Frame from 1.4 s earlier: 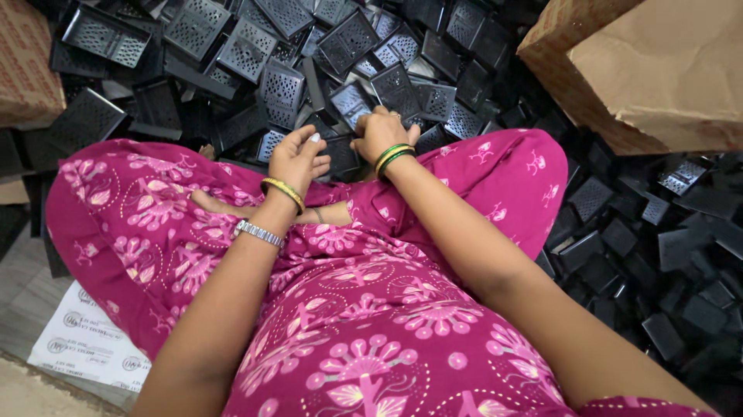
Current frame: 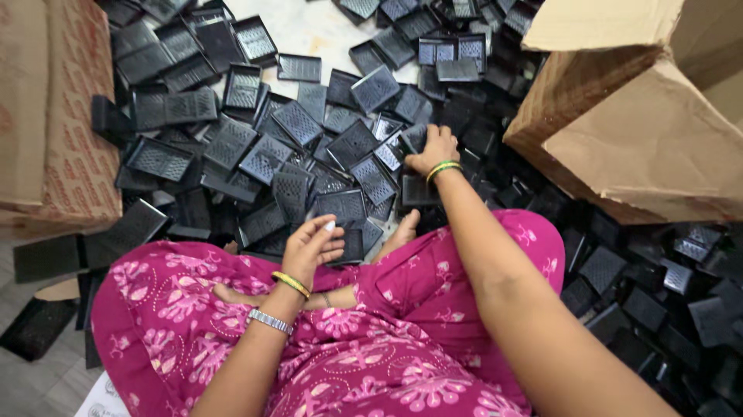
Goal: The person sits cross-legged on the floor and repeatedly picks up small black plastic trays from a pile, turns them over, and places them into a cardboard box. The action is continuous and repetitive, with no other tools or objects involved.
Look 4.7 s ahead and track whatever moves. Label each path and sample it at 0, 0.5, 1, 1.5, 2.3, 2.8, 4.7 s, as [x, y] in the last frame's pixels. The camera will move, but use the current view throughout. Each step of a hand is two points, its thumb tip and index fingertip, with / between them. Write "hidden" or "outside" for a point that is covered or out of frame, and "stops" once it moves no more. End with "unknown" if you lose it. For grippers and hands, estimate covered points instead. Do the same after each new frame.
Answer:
small black plastic tray: [411, 142] [413, 113] [340, 191] [337, 212] [326, 217] [328, 210] hidden
left hand: [327, 228]/[333, 219] [322, 217]/[329, 212] [310, 205]/[322, 199] [322, 219]/[321, 188] [321, 214]/[317, 198] [317, 209]/[306, 189] [309, 206]/[312, 198]
right hand: [404, 160]/[430, 121] [400, 132]/[429, 95] [331, 215]/[355, 184] [337, 211]/[346, 179] [340, 222]/[330, 206] [346, 213]/[337, 201] unknown

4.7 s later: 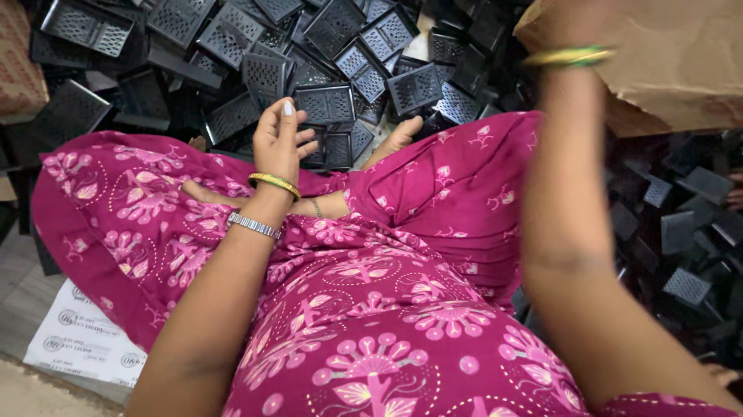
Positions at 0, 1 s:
small black perforated plastic tray: [325, 108] [323, 133]

